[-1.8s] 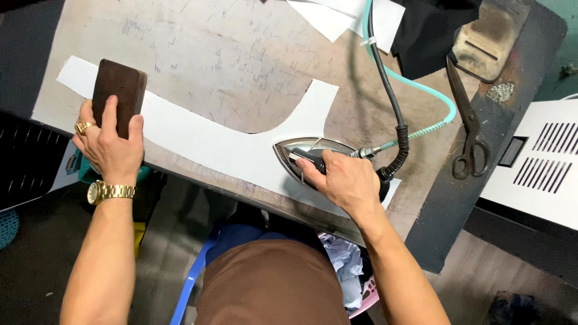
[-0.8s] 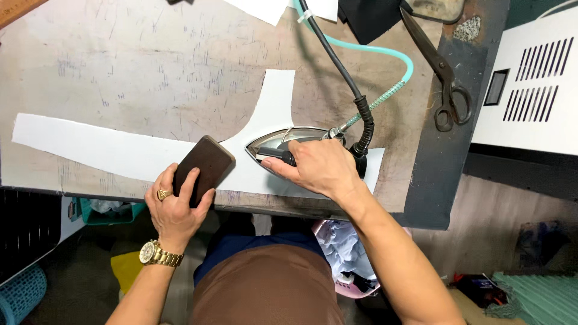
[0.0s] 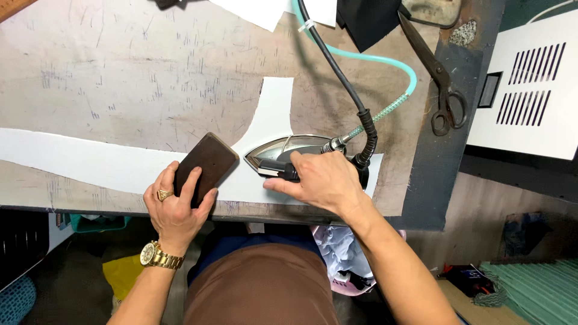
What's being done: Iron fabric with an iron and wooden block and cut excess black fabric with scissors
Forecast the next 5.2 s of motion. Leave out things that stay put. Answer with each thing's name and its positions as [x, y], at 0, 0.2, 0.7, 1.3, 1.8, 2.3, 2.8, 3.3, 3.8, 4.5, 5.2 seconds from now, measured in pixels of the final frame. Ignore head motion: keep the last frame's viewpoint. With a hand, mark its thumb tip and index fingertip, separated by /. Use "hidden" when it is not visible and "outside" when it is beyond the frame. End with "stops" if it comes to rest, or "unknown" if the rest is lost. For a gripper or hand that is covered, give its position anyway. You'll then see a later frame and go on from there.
steam iron with black handle: [303, 161] [310, 158] [404, 167] [295, 170] [289, 186] [283, 194] [282, 197] [289, 202] [290, 210] [282, 239] [282, 222]
dark wooden block: [202, 170] [214, 174] [330, 181] [171, 179] [168, 177] [167, 175] [167, 175] [165, 176] [166, 183] [138, 226] [154, 191]
left hand: [215, 187]/[199, 170] [222, 190]/[208, 173] [325, 200]/[330, 182] [188, 191]/[167, 176] [186, 190]/[163, 176] [186, 190]/[163, 176] [184, 189]/[163, 175] [182, 187]/[161, 177] [183, 191]/[160, 177] outside [178, 188]/[157, 165]
right hand: [266, 182]/[302, 177] [275, 176]/[309, 167] [381, 167]/[395, 176] [264, 194]/[291, 179] [262, 215]/[289, 197] [254, 225]/[280, 207] [254, 233]/[281, 214] [260, 235]/[291, 216] [253, 236]/[283, 210] [293, 150]/[276, 166] [263, 201]/[273, 199]

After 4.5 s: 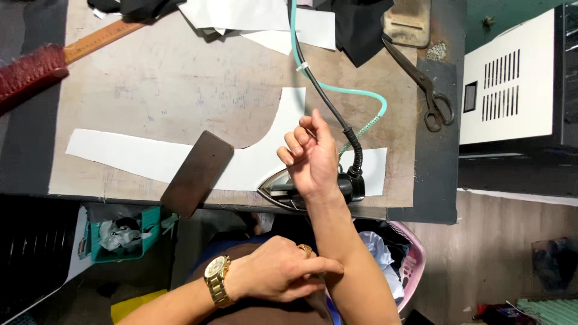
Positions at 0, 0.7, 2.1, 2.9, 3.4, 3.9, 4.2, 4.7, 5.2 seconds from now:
steam iron with black handle: [310, 189] [308, 188] [314, 187] [314, 192] [367, 204] [277, 172] [291, 167] [356, 158] [361, 156]
dark wooden block: [197, 173] [202, 162] [237, 166] [266, 151] [277, 192] [188, 166] [186, 165] [214, 164] [269, 165]
left hand: [319, 282]/[339, 268] [215, 174]/[199, 155] [232, 196]/[227, 174] [254, 180]/[254, 157] [270, 225]/[273, 204] [194, 192]/[181, 178] [194, 191]/[178, 177] [218, 190]/[202, 176] [265, 189]/[253, 175]
right hand: [315, 111]/[303, 125] [290, 173]/[297, 175] [285, 218]/[314, 202] [283, 225]/[310, 208] [353, 214]/[372, 207] [247, 198]/[275, 182] [260, 185]/[290, 175] [335, 176]/[367, 165] [337, 168]/[367, 160]

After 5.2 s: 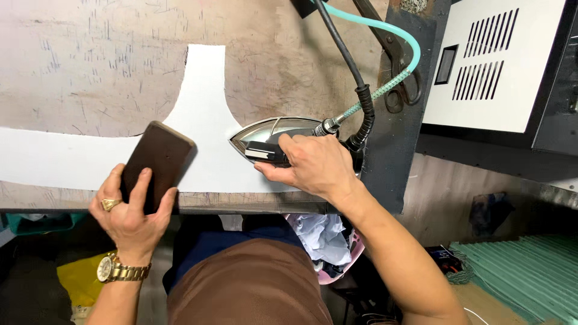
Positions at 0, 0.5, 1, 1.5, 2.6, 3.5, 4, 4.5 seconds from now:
steam iron with black handle: [294, 147] [294, 152] [285, 150] [281, 154] [283, 152] [286, 152] [292, 148] [336, 107]
dark wooden block: [156, 168] [182, 159] [184, 105] outside outside [173, 134] [168, 156] [280, 164]
left hand: [171, 186]/[149, 172] [198, 176]/[177, 159] [200, 132]/[177, 108] outside [12, 174]/outside [178, 161]/[166, 137] [176, 177]/[158, 157] [278, 181]/[282, 163]
right hand: [258, 168]/[297, 157] [258, 172]/[292, 159] [268, 156]/[280, 135] [267, 96]/[274, 131] [262, 102]/[277, 109] [252, 120]/[265, 116] [255, 168]/[289, 150] [311, 98]/[345, 104]

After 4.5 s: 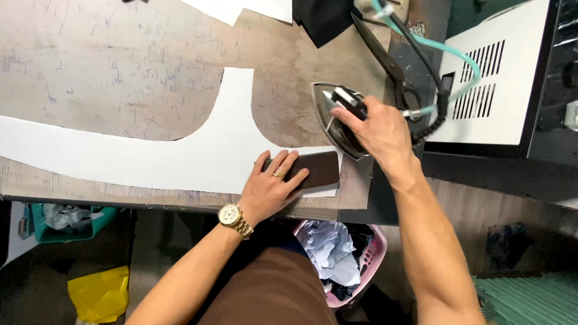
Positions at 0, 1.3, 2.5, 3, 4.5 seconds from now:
steam iron with black handle: [352, 121] [291, 184] [294, 191] stops
dark wooden block: [301, 172] [166, 156] [166, 156] [231, 112] [191, 174]
left hand: [298, 187]/[303, 170] [175, 173]/[157, 162] [179, 176]/[158, 163] [233, 135]/[228, 114] [186, 192]/[183, 174]
right hand: [331, 113]/[359, 120] [263, 213]/[293, 195] [263, 170]/[273, 172] [261, 166]/[275, 162] [263, 164]/[274, 164]

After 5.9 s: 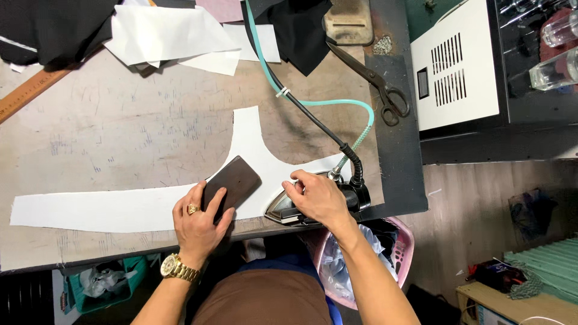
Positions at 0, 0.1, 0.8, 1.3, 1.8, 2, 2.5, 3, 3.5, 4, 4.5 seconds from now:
steam iron with black handle: [316, 200] [316, 200] [314, 201] [335, 180] [354, 176] [354, 177] [353, 176] [353, 176] [353, 176] [354, 175] [358, 175]
dark wooden block: [230, 187] [237, 178] [244, 179] [273, 174] [278, 185] [272, 190] [307, 169] [282, 189] [292, 177] [290, 204] [238, 111]
left hand: [231, 206]/[224, 190] [237, 198]/[231, 182] [241, 203]/[235, 186] [266, 198]/[262, 182] [268, 211]/[266, 193] [264, 216]/[261, 198] [299, 191]/[298, 171] [271, 212]/[269, 192] [284, 199]/[282, 179] [281, 224]/[281, 204] [252, 137]/[237, 115]
right hand: [285, 184]/[293, 184] [284, 184]/[290, 181] [297, 229]/[304, 205] [332, 156]/[345, 172] [357, 147]/[366, 166] stops

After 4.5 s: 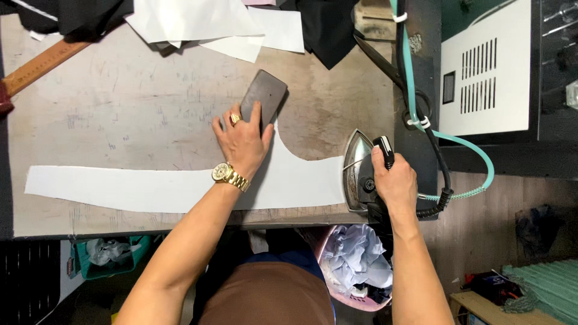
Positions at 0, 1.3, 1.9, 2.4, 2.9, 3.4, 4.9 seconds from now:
dark wooden block: [261, 102] [120, 179] [120, 179] [120, 179] [120, 179] [120, 179] [298, 201]
left hand: [269, 129]/[257, 105] [214, 98]/[221, 83] [232, 99]/[240, 90] [185, 97]/[199, 85] [185, 96]/[196, 92] [101, 130]/[107, 139] [293, 226]/[284, 196]

